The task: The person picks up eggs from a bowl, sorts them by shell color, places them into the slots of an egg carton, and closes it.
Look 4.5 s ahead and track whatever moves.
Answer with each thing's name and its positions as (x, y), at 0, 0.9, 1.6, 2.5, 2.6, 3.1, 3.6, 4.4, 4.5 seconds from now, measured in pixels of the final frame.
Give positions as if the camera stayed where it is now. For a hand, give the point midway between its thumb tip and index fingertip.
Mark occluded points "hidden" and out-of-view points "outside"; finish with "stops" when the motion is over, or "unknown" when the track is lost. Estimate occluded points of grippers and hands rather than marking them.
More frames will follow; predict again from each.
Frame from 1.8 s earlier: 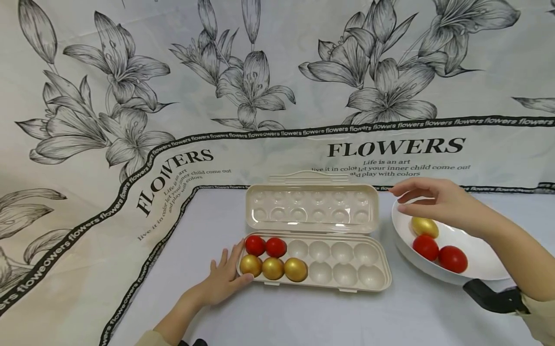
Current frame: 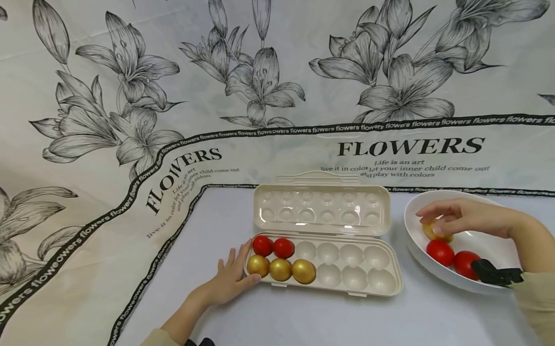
red egg: (440, 253) (442, 253) (434, 241) (437, 213) (438, 212) (433, 209) (423, 212) (397, 216) (391, 217)
right hand: (434, 223) (442, 250) (436, 236) (441, 209) (442, 207) (439, 205) (429, 208) (402, 211) (395, 212)

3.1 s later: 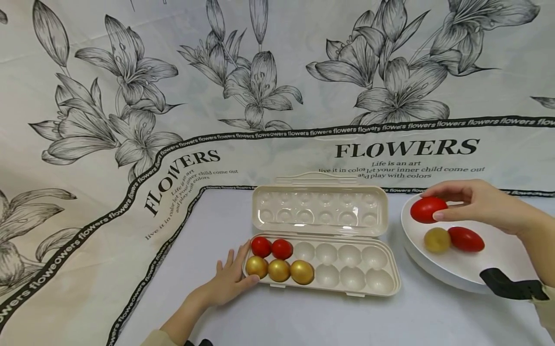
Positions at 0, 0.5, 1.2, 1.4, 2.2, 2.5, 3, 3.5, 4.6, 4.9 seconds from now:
red egg: (428, 210) (418, 212) (393, 216) (386, 217) (354, 222) (343, 227) (326, 232) (314, 232) (305, 246) (306, 247)
right hand: (434, 206) (425, 208) (398, 212) (392, 213) (360, 219) (347, 224) (330, 230) (316, 232) (310, 247) (312, 250)

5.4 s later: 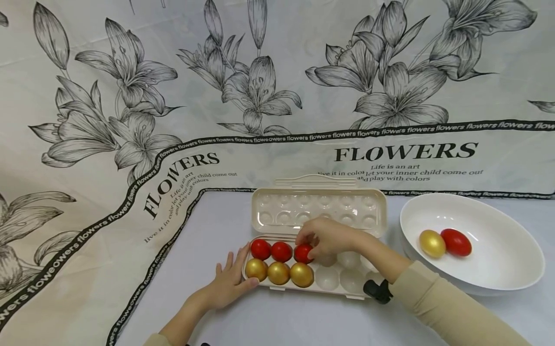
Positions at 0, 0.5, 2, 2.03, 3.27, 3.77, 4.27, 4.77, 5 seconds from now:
right hand: (312, 251) (315, 243) (365, 212) (367, 211) (426, 201) (432, 205) (432, 218) (431, 233) (429, 239)

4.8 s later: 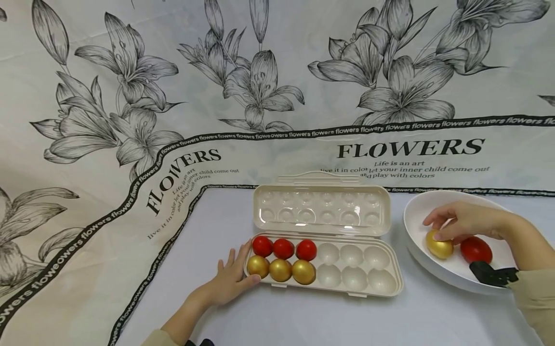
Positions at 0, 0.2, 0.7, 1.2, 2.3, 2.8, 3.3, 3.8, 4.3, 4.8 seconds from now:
gold egg: (439, 244) (438, 245) (436, 247) (433, 242) (431, 224) (429, 216) (416, 218) (389, 232) (365, 247) (341, 262)
right hand: (435, 231) (433, 238) (432, 243) (429, 236) (432, 218) (429, 210) (416, 214) (391, 227) (367, 242) (344, 257)

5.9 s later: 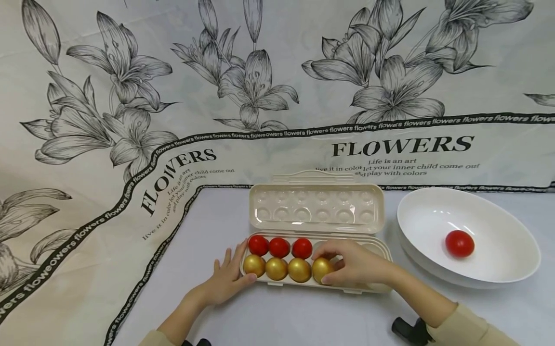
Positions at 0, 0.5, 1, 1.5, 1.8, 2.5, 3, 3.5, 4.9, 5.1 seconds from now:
right hand: (325, 270) (324, 271) (323, 272) (332, 261) (340, 255) (372, 232) (405, 216) (438, 201) (460, 230) (459, 239)

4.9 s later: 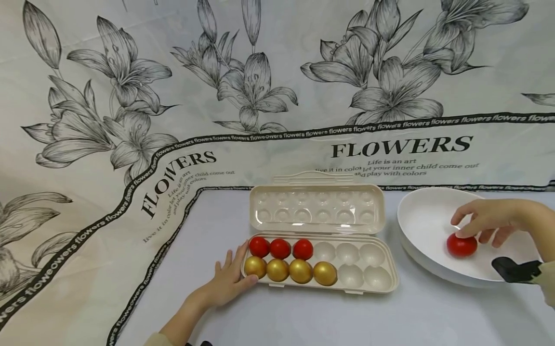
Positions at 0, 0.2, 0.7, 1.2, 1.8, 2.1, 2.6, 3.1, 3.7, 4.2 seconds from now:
red egg: (461, 244) (460, 246) (455, 244) (446, 243) (431, 226) (429, 219) (422, 212) (401, 213) (371, 221) (353, 233)
right hand: (460, 230) (459, 239) (450, 240) (443, 241) (430, 219) (431, 215) (425, 209) (405, 210) (377, 219) (357, 230)

